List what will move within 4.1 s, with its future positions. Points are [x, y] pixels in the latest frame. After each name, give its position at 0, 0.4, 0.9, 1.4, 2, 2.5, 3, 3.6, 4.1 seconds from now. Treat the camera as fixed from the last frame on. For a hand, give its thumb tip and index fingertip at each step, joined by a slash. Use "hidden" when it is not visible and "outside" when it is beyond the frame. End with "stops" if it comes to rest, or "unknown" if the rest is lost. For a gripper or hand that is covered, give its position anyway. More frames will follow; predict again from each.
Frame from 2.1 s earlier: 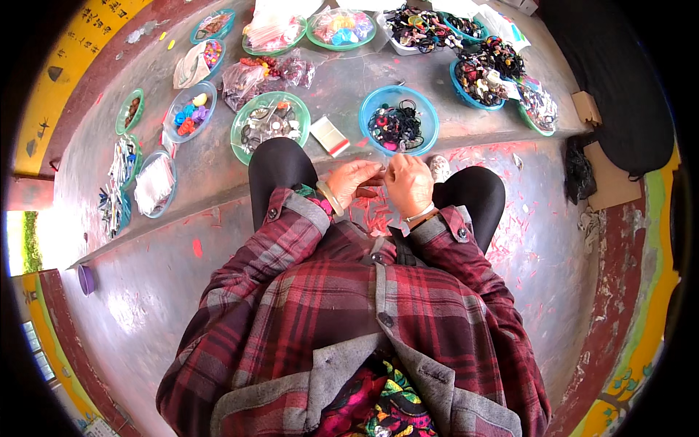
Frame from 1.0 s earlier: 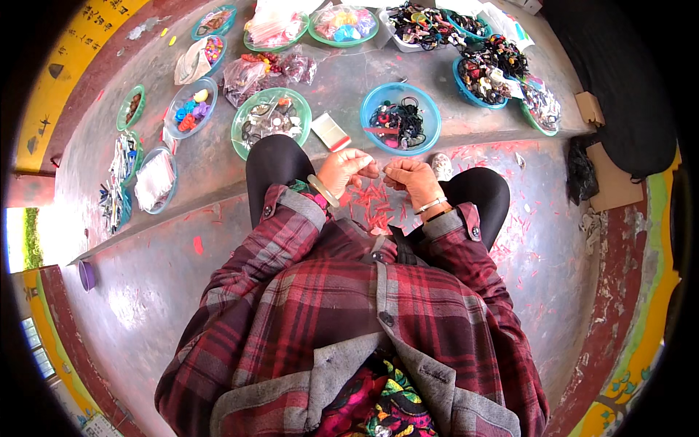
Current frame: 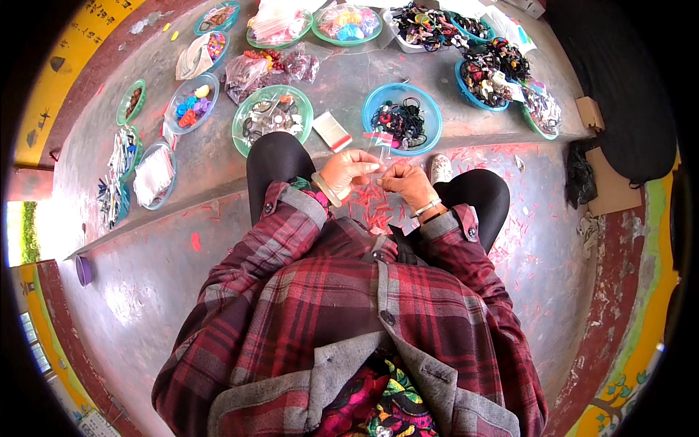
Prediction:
small clear plastic bag with red strip: [379, 151] [381, 154] [380, 170] [380, 172] [381, 170] [381, 168] [381, 162] [376, 166] [375, 165]
left hand: [373, 163]/[378, 162] [371, 162]/[374, 163] [374, 175]/[376, 173] [375, 178]/[377, 177] [367, 159]/[372, 161] [367, 159]/[373, 161] [368, 158]/[373, 160] [365, 158]/[372, 160] [367, 158]/[378, 159]
right hand: [380, 183]/[386, 184] [396, 164]/[399, 155] [392, 172]/[392, 162] [386, 177]/[386, 171] [397, 164]/[393, 167] [393, 169]/[390, 172] [400, 164]/[394, 167] [395, 167]/[386, 164] [397, 164]/[384, 165]

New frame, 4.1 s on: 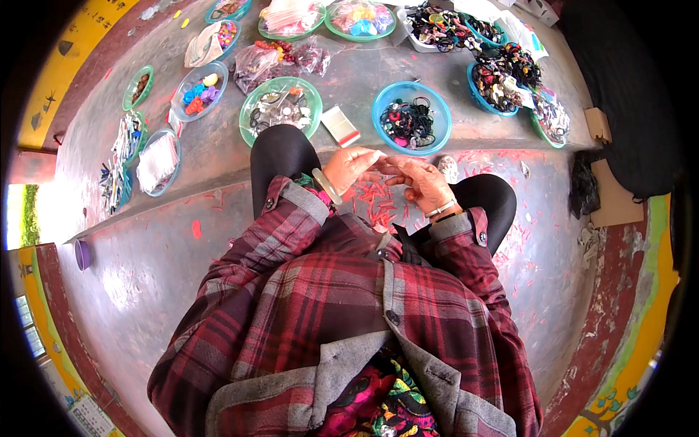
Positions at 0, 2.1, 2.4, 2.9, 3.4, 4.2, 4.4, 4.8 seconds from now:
small clear plastic bag with red strip: [383, 163] [377, 164] [376, 157] [362, 138] [369, 149] [375, 148] [376, 151] [380, 155]
black hair tie: hidden hidden hidden hidden hidden [420, 121] [408, 135] [388, 146]
left hand: [375, 155]/[387, 157] [378, 163]/[378, 164] [371, 152]/[374, 154] [362, 145]/[366, 145] [370, 152]/[374, 153] [370, 150]/[375, 154] [372, 152]/[375, 156] [375, 157]/[377, 161]
right hand: [405, 163]/[392, 163] [387, 186]/[383, 176] [381, 176]/[381, 167] [414, 116]/[410, 113] [434, 132]/[436, 130] [426, 114]/[426, 113] [422, 127]/[418, 124] [401, 141]/[397, 134]

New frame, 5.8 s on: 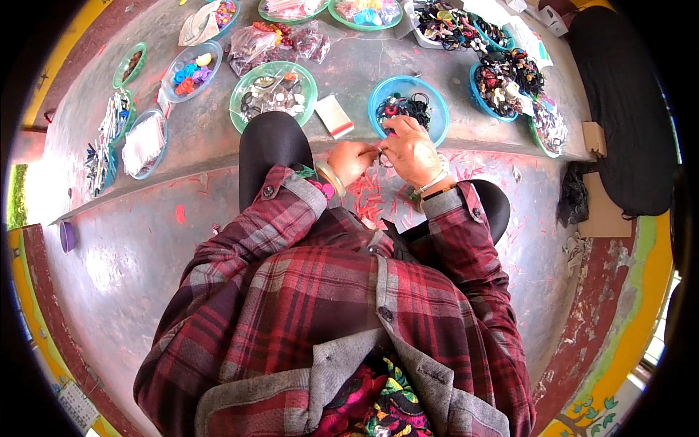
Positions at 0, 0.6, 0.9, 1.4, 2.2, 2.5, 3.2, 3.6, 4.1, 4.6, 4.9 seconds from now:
small clear plastic bag with red strip: [381, 156] [379, 144] [378, 139] [373, 146] [374, 155] [373, 154] [372, 158] [373, 154] hidden hidden hidden
black hair tie: [386, 160] [386, 156] [383, 155] [376, 156] [373, 168] [372, 168] [370, 170] hidden hidden hidden hidden
left hand: [375, 154]/[378, 149] [363, 134]/[371, 140] [360, 128]/[369, 133] [364, 138]/[370, 138] [365, 142]/[375, 138] [363, 140]/[373, 141] [365, 144]/[376, 143] [369, 156]/[377, 153] [369, 164]/[374, 162] stops
right hand: [391, 149]/[388, 145] [397, 136]/[399, 120] [387, 139]/[382, 143] [384, 135]/[376, 135] [388, 147]/[382, 148] [390, 145]/[386, 146] [404, 139]/[401, 138] [380, 153]/[380, 150] [375, 163]/[380, 165] stops

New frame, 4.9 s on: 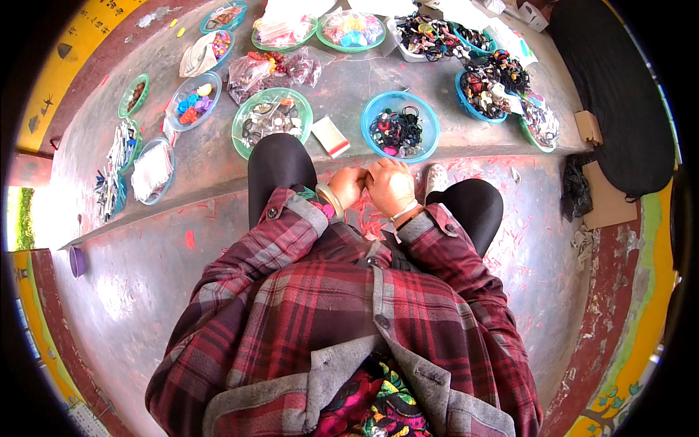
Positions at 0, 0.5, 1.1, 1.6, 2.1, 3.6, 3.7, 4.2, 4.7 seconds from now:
small clear plastic bag with red strip: hidden hidden [368, 172] [368, 173] [368, 171] [345, 165] [345, 166] [346, 172] [348, 173]
left hand: [366, 179]/[371, 177] [365, 179]/[370, 178] [364, 174]/[372, 173] [366, 175]/[369, 172] [365, 173]/[372, 171] [339, 149]/[346, 152] [339, 150]/[347, 153] [344, 154]/[351, 157] [343, 155]/[350, 157]
right hand: [372, 175]/[375, 174] [372, 176]/[375, 175] [376, 170]/[376, 167] [375, 171]/[375, 168] [377, 169]/[378, 166] [466, 160]/[464, 158] [505, 176]/[503, 173] [505, 249]/[503, 245] [506, 233]/[503, 227]

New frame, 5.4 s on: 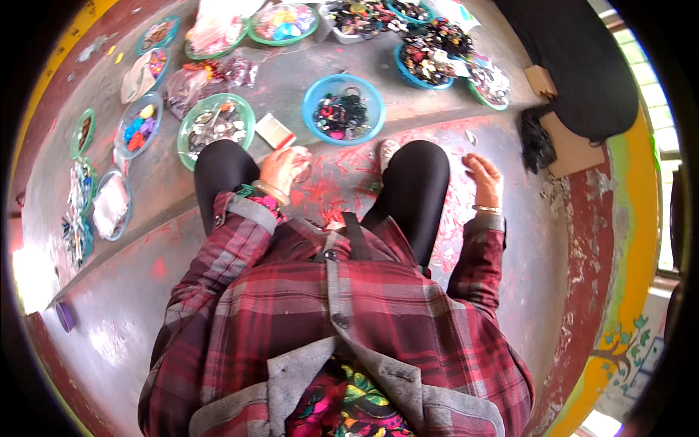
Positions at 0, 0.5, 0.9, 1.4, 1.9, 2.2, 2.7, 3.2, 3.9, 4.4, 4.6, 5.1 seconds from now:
small clear plastic bag with red strip: [303, 166] [314, 161] [323, 161] [324, 165] [322, 168] [322, 169] [321, 169] [320, 167] [323, 169] [323, 175] [328, 168] [234, 107]
black hair tie: [303, 173] [316, 170] [323, 169] [324, 173] [323, 177] [323, 176] [322, 175] [319, 173] [322, 177] [326, 184] [333, 174] hidden
left hand: [293, 149]/[302, 150] [296, 144]/[311, 146] [311, 150]/[322, 150] [310, 152]/[317, 152] [306, 149]/[317, 147] [302, 149]/[315, 147] [309, 150]/[317, 152] [315, 156]/[320, 157] [307, 150]/[315, 154] [312, 164]/[315, 166] [311, 162]/[315, 164] [209, 123]/[214, 121]
right hand: [472, 161]/[468, 155] [324, 152]/[323, 144] [332, 148]/[330, 147] [332, 150]/[330, 147] [332, 152]/[326, 146] [335, 152]/[328, 151] [335, 156]/[325, 152] [324, 159]/[326, 156] [334, 149]/[334, 151] [327, 160]/[326, 161] [336, 153]/[334, 156] [345, 137]/[340, 145]

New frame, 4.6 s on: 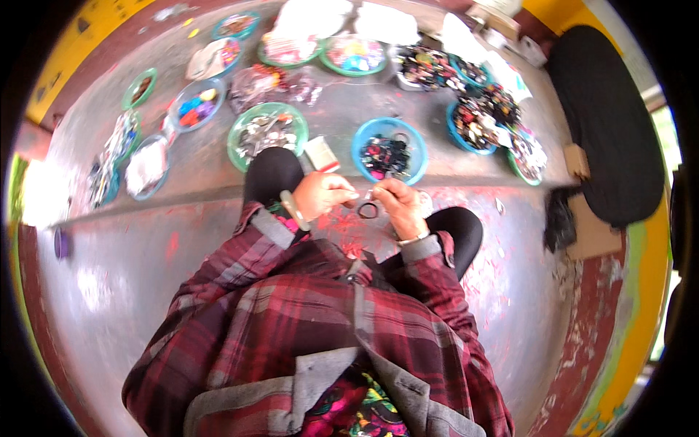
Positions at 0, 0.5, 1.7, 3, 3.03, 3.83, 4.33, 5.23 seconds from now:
small clear plastic bag with red strip: [366, 203] [297, 121] hidden hidden hidden hidden hidden hidden
black hair tie with dark green ornament: hidden hidden hidden hidden hidden [376, 146] [358, 162] [377, 173]
left hand: [352, 193]/[355, 196] [271, 128]/[276, 127] [280, 107]/[286, 104] [345, 165]/[349, 168] [345, 166]/[349, 169] [344, 166]/[349, 169] [345, 158]/[354, 150] [320, 170]/[322, 172]
right hand: [377, 191]/[374, 194] [388, 179]/[381, 185] [348, 211]/[351, 215] [369, 160]/[367, 160] [368, 159]/[367, 159] [377, 138]/[377, 141] [379, 165]/[377, 163] [382, 173]/[380, 167]

